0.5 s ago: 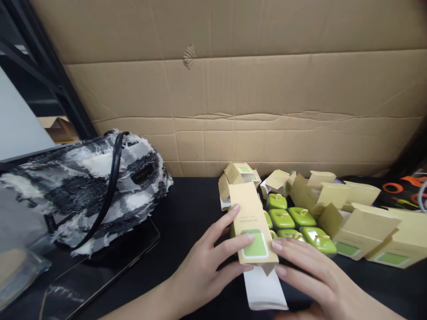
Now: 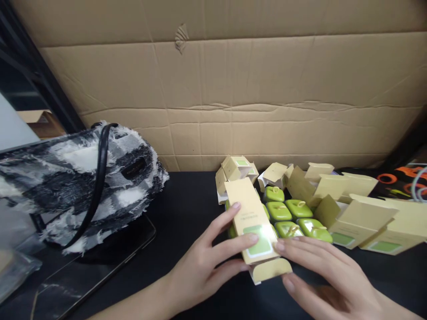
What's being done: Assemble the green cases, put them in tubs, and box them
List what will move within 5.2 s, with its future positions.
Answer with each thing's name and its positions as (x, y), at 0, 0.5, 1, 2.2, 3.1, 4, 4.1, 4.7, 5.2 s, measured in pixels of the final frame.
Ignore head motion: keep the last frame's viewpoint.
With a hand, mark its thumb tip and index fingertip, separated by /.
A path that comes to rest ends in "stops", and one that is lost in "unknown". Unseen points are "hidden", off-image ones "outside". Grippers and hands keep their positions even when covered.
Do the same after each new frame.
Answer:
yellow carton with green label: (252, 226) (256, 227) (254, 229) (187, 188) stops
yellow carton with green label: (236, 168) (236, 168) (236, 168) (230, 168) (245, 206) (253, 220) (254, 222) (254, 225) (243, 245)
left hand: (243, 263)/(259, 237) (231, 256)/(261, 242) (247, 273)/(260, 249) (187, 189)/(169, 161) (249, 282)/(250, 226) (232, 260)/(257, 241) (235, 271)/(257, 241) (242, 263)/(256, 243) (230, 249)/(229, 200)
right hand: (291, 270)/(274, 251) (295, 271)/(275, 278) (301, 282)/(274, 279) (233, 174)/(235, 164) (263, 292)/(257, 226) (287, 269)/(266, 267) (285, 268)/(263, 265) (282, 261)/(263, 248) (303, 292)/(264, 276)

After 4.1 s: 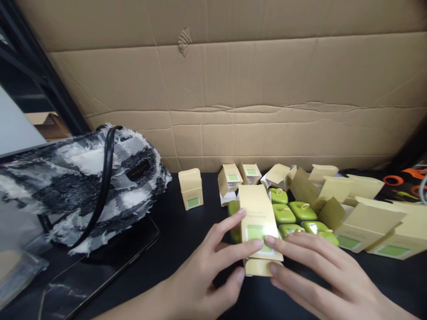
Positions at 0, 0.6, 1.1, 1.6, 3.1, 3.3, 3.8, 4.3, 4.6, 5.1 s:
yellow carton with green label: (259, 224) (259, 227) (249, 247) (160, 191) (163, 204) stops
yellow carton with green label: (230, 180) (230, 180) (230, 180) (230, 180) (249, 230) (241, 224) (248, 224) (248, 230) (258, 239) (220, 159)
left hand: (240, 273)/(262, 244) (247, 266)/(261, 245) (236, 252)/(234, 202) (157, 204)/(161, 179) (241, 289)/(250, 236) (237, 269)/(255, 246) (227, 266)/(250, 244) (240, 277)/(252, 258) (239, 287)/(260, 279) (220, 244)/(212, 210)
right hand: (291, 271)/(268, 268) (288, 264)/(268, 250) (310, 296)/(270, 279) unknown

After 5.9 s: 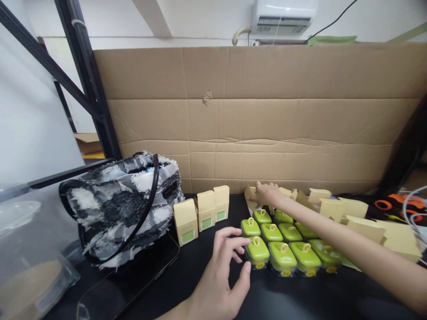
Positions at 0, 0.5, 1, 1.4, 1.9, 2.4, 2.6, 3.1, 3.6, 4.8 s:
yellow carton with green label: (253, 197) (256, 187) (261, 234) (265, 236) (266, 239) (266, 243) (267, 245) (272, 253) (275, 258) (233, 197)
left hand: (241, 265)/(251, 246) (241, 264)/(244, 234) (272, 305)/(268, 259) (259, 281)/(272, 261) (258, 274)/(270, 263) (257, 272)/(268, 259) (267, 289)/(274, 263) (266, 295)/(277, 270) (264, 296)/(281, 283) (252, 286)/(254, 242)
right hand: (248, 191)/(249, 185) (255, 192)/(256, 179) (289, 304)/(274, 241) (294, 297)/(273, 260) (295, 299)/(275, 272) (290, 296)/(286, 293) (297, 295)/(297, 307) (295, 290)/(289, 284) (311, 306)/(286, 297) (234, 201)/(232, 196)

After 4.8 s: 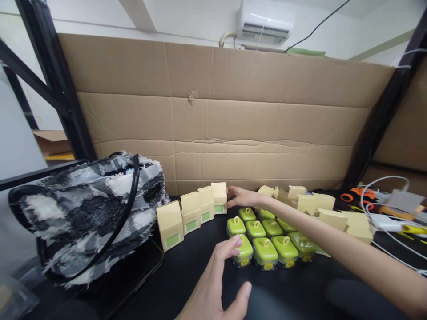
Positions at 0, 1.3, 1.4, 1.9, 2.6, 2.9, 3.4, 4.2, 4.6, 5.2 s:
yellow carton with green label: (266, 192) (262, 241) (262, 242) (259, 238) (258, 229) (258, 232) (258, 237) (259, 246) (253, 254) (257, 273)
left hand: (238, 285)/(240, 242) (238, 287)/(235, 237) (238, 289)/(241, 241) (252, 298)/(254, 254) (250, 302)/(246, 245) (243, 304)/(265, 280) (258, 296)/(259, 250) (260, 304)/(255, 250) (259, 306)/(245, 246) (244, 300)/(241, 264)
right hand: (221, 202)/(219, 197) (264, 278)/(248, 243) (266, 285)/(257, 238) (276, 287)/(256, 277) (283, 299)/(279, 285) (286, 285)/(282, 281) (284, 285)/(268, 281) (289, 297)/(270, 292) (302, 319)/(265, 301) (308, 190)/(302, 182)

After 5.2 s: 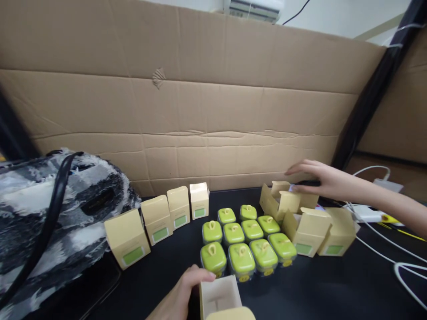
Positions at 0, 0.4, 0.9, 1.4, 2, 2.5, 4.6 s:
yellow carton with green label: (223, 302) (225, 302) (232, 305) (232, 304) (233, 302) (234, 302) (226, 308)
yellow carton with green label: (338, 233) (338, 233) (338, 233) (338, 233) (338, 233) (338, 233) (305, 179)
yellow carton with green label: (308, 232) (308, 232) (308, 232) (308, 232) (308, 232) (308, 232) (279, 181)
yellow carton with green label: (280, 205) (280, 205) (272, 203) (233, 188) (217, 197) (215, 205) (220, 202)
yellow carton with green label: (279, 188) (279, 188) (261, 191) (222, 178) (210, 184) (214, 181) (214, 181)
left hand: outside/(211, 282) outside/(213, 280) outside/(216, 278) outside/(215, 278) outside/(217, 277) outside/(219, 277) outside/(215, 280)
right hand: (291, 188)/(285, 179) (283, 198)/(269, 186) (274, 198)/(266, 193) (230, 177)/(226, 171) (216, 185)/(213, 176) (217, 203)/(211, 194) (289, 175)/(282, 170)

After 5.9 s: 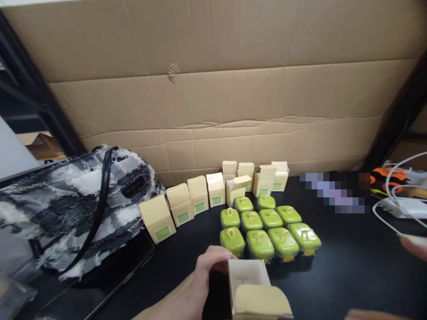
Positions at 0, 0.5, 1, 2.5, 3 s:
yellow carton with green label: (255, 291) (254, 291) (261, 296) (264, 301) (265, 299)
small tub with green lid: (305, 239) (305, 239) (311, 243) hidden (261, 300)
left hand: (228, 300)/(226, 259) (217, 297)/(222, 271) outside/(232, 266) outside/(241, 301) outside/(243, 294)

